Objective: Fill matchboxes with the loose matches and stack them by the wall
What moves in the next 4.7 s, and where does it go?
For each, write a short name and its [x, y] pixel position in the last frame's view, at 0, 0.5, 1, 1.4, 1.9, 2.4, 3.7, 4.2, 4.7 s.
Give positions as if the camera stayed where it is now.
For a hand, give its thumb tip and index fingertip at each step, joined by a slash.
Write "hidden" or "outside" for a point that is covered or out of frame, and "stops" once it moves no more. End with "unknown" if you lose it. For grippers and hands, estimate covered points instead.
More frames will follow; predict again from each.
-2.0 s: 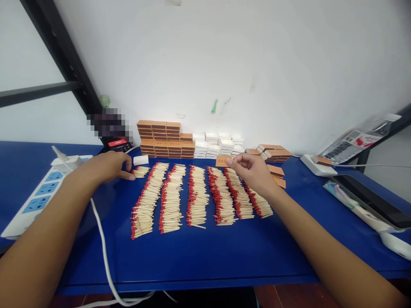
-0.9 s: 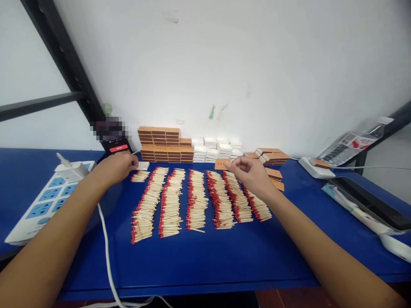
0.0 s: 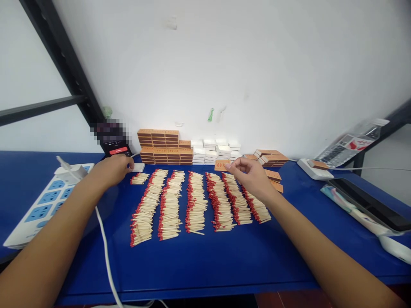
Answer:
white matchbox tray: [137, 168] [139, 168] [143, 162] [210, 141] [212, 145] [215, 145] [200, 142] stops
orange matchbox sleeve: [222, 166] [222, 166] [224, 161] [239, 154] [242, 150] stops
left hand: [129, 170]/[130, 171] [132, 171]/[134, 171] [136, 163]/[135, 168] [203, 142]/[203, 147] [209, 148]/[207, 152] [213, 149]/[211, 153] [200, 149]/[196, 152] [201, 154]/[197, 153] [200, 154]/[197, 149]
right hand: [224, 165]/[234, 173] [224, 164]/[233, 173] [228, 160]/[235, 170] [239, 152]/[246, 162] stops

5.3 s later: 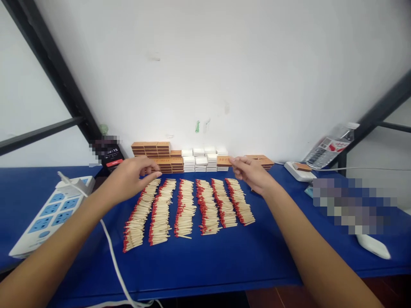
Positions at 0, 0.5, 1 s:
orange matchbox sleeve: [223, 160] [185, 170] [176, 150]
left hand: [163, 173]/[159, 175] [188, 176]/[184, 170] [179, 154]/[176, 152]
right hand: [228, 159]/[236, 169] [199, 177]/[204, 186] [209, 170]/[215, 178]

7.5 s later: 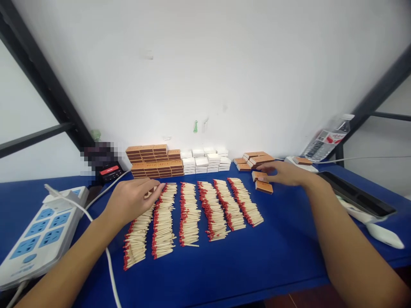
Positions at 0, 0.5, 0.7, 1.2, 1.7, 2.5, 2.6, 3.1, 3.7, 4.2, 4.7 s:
orange matchbox sleeve: [259, 176] [258, 173] [257, 172] [248, 160] [181, 196] [190, 193] [190, 194] [183, 191] [186, 202] [180, 190] [190, 184]
white matchbox tray with matches: hidden hidden hidden hidden hidden hidden hidden hidden hidden [165, 195] [172, 190]
left hand: [161, 188]/[157, 192] [163, 190]/[161, 192] [162, 190]/[160, 192] [165, 193]/[163, 193] [183, 208]/[182, 187] [188, 213]/[186, 182] [189, 211]/[185, 180] [181, 200]/[176, 190] [183, 207]/[185, 184] [180, 200]/[177, 184] [179, 198]/[173, 184]
right hand: [256, 177]/[255, 173] [255, 179]/[261, 179] [251, 176]/[263, 178] [243, 168]/[245, 162] [182, 208]/[179, 197] [192, 201]/[186, 187] [192, 201]/[186, 188] [187, 198]/[187, 180] [186, 198]/[176, 189] [184, 193]/[190, 195] [193, 180]/[199, 189]

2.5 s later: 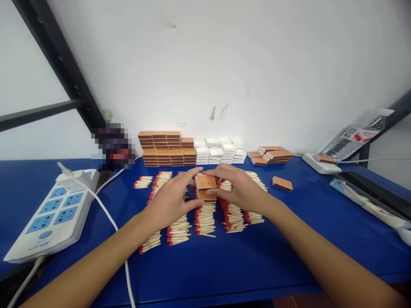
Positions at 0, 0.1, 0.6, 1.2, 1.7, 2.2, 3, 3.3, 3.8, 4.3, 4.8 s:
orange matchbox sleeve: [206, 181] [206, 183] [200, 178] [204, 190] [197, 177] [208, 172] [223, 168] [222, 168] [226, 166] [226, 165] [225, 168]
white matchbox tray with matches: hidden hidden hidden hidden [182, 182] [188, 177] [175, 171] [178, 180] [178, 173] [167, 165] [144, 157]
left hand: [203, 202]/[202, 169] [204, 200]/[201, 168] [197, 187]/[193, 177] [200, 195]/[204, 171] [197, 187]/[194, 171] [196, 186]/[189, 171] [177, 175]/[176, 168] [180, 185]/[177, 177] [182, 180]/[180, 166] [172, 170]/[166, 161] [152, 159]/[147, 157]
right hand: [208, 190]/[201, 176] [208, 190]/[201, 176] [205, 186]/[203, 168] [205, 185]/[192, 176] [204, 180]/[208, 183] [213, 167]/[217, 178] [226, 165]/[230, 168] [225, 165]/[229, 169] [229, 162]/[233, 165] stops

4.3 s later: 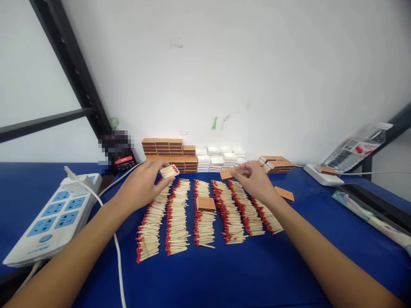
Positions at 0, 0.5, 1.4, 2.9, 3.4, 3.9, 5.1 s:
white matchbox tray with matches: [170, 172] [147, 163] [171, 184] hidden hidden hidden hidden
orange matchbox sleeve: [206, 204] [206, 204] [206, 203] [198, 191] [203, 191] [218, 174] [220, 173]
white matchbox tray: hidden hidden hidden [189, 193] [190, 194] [179, 189] [180, 201]
bunch of red-tipped matches: hidden hidden hidden hidden [190, 194] [179, 189] hidden
left hand: [174, 177]/[168, 168] [155, 166]/[150, 163] [176, 189]/[172, 182] [198, 201]/[196, 185] [201, 204]/[198, 183] [183, 196]/[182, 184] [183, 208]/[185, 190]
right hand: [230, 170]/[234, 173] [229, 168]/[232, 176] [208, 213]/[207, 199] [204, 194]/[209, 190] [205, 189]/[213, 196] [220, 172]/[226, 180] [222, 170]/[228, 180]

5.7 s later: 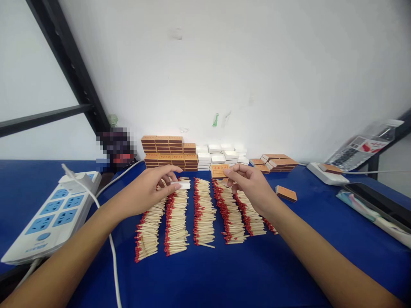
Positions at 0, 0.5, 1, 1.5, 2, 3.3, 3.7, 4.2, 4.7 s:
orange matchbox sleeve: [220, 171] [221, 171] [221, 170] [221, 170] [243, 155] [231, 175] [233, 179] [230, 176] [230, 177]
white matchbox tray: [184, 184] [174, 172] [201, 143] [207, 160] [212, 175] [226, 160] [229, 166] [198, 143] [203, 144]
left hand: [182, 184]/[183, 174] [172, 161]/[177, 168] [199, 133]/[202, 143] [208, 149]/[211, 148] [212, 175]/[215, 172] [225, 152]/[230, 152] [228, 163]/[227, 165] [201, 144]/[198, 148] [203, 143]/[200, 147]
right hand: [223, 169]/[228, 178] [223, 169]/[228, 178] [224, 168]/[228, 175] [224, 169]/[228, 176] [247, 154]/[248, 160] [232, 165]/[228, 170] [230, 167]/[231, 176] [229, 165]/[227, 172] [230, 164]/[228, 173]

